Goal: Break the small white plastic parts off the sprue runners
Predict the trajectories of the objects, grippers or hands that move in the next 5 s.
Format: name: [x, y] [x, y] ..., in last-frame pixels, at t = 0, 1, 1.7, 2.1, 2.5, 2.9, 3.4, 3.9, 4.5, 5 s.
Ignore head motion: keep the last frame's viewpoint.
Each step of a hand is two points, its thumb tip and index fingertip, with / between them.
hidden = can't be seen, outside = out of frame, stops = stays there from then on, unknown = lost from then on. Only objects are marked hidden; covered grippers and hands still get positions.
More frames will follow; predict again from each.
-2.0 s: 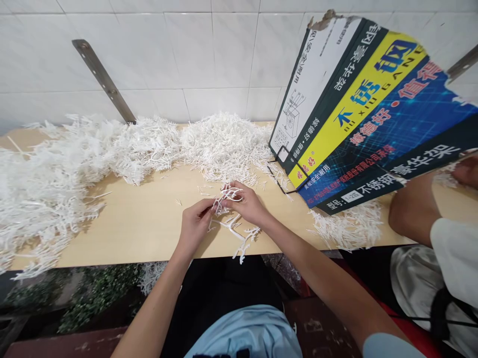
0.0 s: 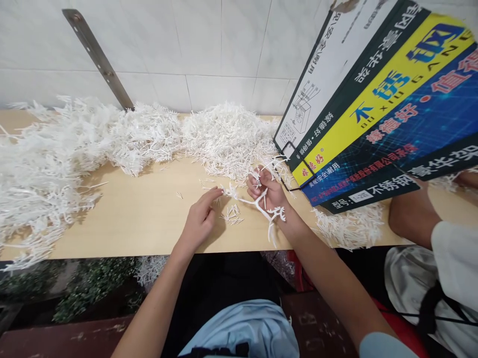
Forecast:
white branched plastic sprue runner: [263, 202] [253, 213] [259, 219] [260, 205] [262, 207] [253, 228] [257, 213] [255, 218] [249, 228] [251, 217]
left hand: [213, 209]/[226, 193] [245, 210]/[243, 220] [223, 193]/[225, 189] [235, 203]/[241, 204] [249, 206]/[250, 198] [239, 207]/[236, 207] [230, 211]/[231, 210] [238, 216]/[241, 224] [241, 229]/[230, 242] [229, 207]/[229, 221]
right hand: [256, 174]/[256, 176] [241, 201]/[241, 205] [258, 203]/[252, 203] [260, 196]/[244, 196] [254, 200]/[240, 198] [255, 216]/[249, 216] [237, 212]/[244, 206] [232, 220]/[237, 221] [235, 229]/[247, 239] [238, 209]/[245, 227]

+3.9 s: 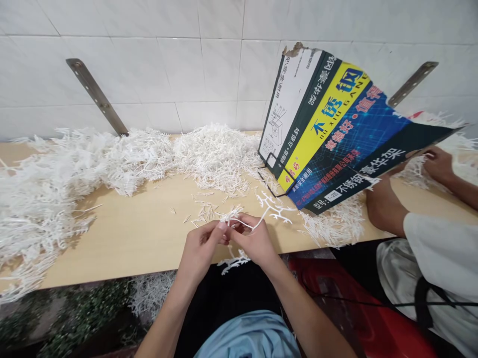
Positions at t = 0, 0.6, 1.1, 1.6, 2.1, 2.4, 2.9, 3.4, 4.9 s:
white branched plastic sprue runner: [243, 225] [238, 235] [239, 224] [231, 203] [230, 209] [227, 218] [231, 207] [233, 217] [292, 283]
left hand: [226, 224]/[231, 232] [230, 236]/[222, 250] [218, 216]/[219, 230] [209, 191]/[216, 193] [224, 205]/[218, 216] [222, 210]/[212, 220] [220, 192]/[217, 209] [231, 214]/[219, 227] [225, 284]/[234, 285]
right hand: [221, 229]/[227, 229] [225, 237]/[237, 246] [226, 217]/[235, 234] [222, 190]/[228, 200] [219, 196]/[226, 205] [225, 202]/[229, 209] [225, 188]/[225, 197] [229, 205]/[235, 207] [316, 267]/[312, 279]

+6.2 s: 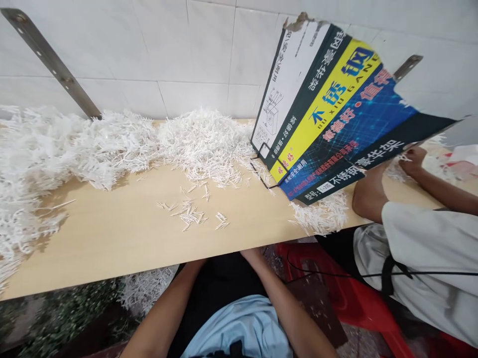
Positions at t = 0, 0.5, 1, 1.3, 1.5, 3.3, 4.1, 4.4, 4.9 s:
bunch of small white plastic bits: [189, 212] [189, 212] [189, 212] [189, 212] [189, 212] [209, 165] hidden hidden hidden
right hand: [230, 232]/[230, 221] [170, 290]/[167, 272] [244, 265]/[230, 259] [238, 186]/[231, 188] [219, 231]/[210, 210] [218, 154]/[214, 156] [233, 147]/[228, 145] [196, 258]/[189, 223] [194, 177]/[184, 161]

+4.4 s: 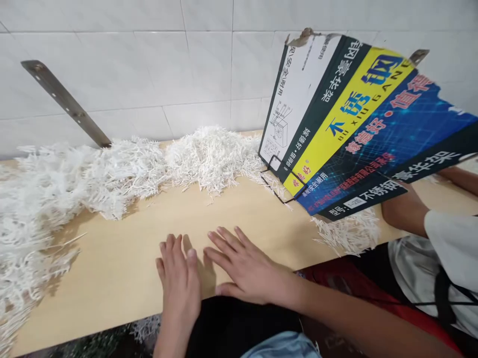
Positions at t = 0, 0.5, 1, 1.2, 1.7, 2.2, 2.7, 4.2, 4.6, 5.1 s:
white plastic sprue with leafy parts: hidden hidden hidden hidden hidden [80, 141] [140, 186] [223, 218] [226, 211] [247, 222]
left hand: [191, 249]/[181, 232] [164, 229]/[169, 218] [146, 235]/[157, 226] [147, 234]/[159, 227] [144, 195]/[146, 187] [50, 117]/[51, 116] [172, 180]/[168, 190] [220, 196]/[220, 200] [222, 199]/[220, 195] [244, 227]/[245, 223]
right hand: [216, 297]/[204, 254] [205, 200]/[194, 185] [190, 208]/[178, 198] [202, 217]/[193, 206] [213, 203]/[212, 206] [214, 201]/[214, 206] [231, 185]/[220, 187] [233, 188]/[238, 196] [240, 184]/[240, 186] [253, 176]/[252, 177]

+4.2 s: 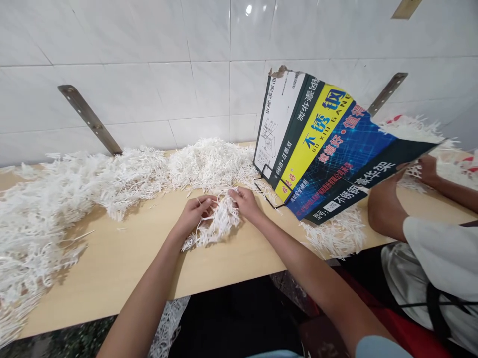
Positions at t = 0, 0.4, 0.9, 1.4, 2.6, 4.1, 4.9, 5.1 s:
white plastic sprue with leafy parts: [217, 219] [219, 212] [237, 222] [231, 225] [234, 229] stops
left hand: [214, 198]/[215, 202] [215, 200]/[215, 198] [233, 226]/[235, 223] [228, 212]/[230, 217] [234, 226]/[228, 189] [227, 204]/[231, 202] [231, 200]/[230, 197] [230, 200]/[228, 199]
right hand: [226, 191]/[231, 199] [233, 188]/[233, 190] [244, 181]/[245, 182] [252, 173]/[250, 181] [235, 187]/[234, 191] [231, 202]/[239, 209] stops

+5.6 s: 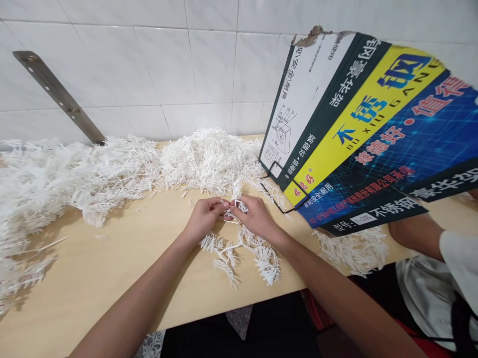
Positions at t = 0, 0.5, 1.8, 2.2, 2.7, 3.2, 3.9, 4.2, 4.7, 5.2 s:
white plastic sprue with leafy parts: [240, 241] [242, 243] [243, 245] [246, 244] [244, 243] [242, 240] [238, 243] [242, 246] [251, 227] [245, 237]
left hand: [235, 203]/[233, 208] [228, 204]/[229, 214] [234, 211]/[234, 210] [206, 192]/[213, 197] [235, 208]/[235, 209] [235, 205]/[229, 200] [236, 205]/[232, 213] [238, 207]/[231, 221] [235, 204]/[236, 205] [241, 204]/[235, 218]
right hand: [233, 206]/[233, 209] [226, 213]/[235, 219] [232, 205]/[236, 214] [234, 206]/[245, 215] [233, 201]/[237, 212] [238, 195]/[239, 208] [235, 199]/[236, 200] [232, 203]/[235, 208] [254, 184]/[255, 191] [238, 197]/[241, 198]

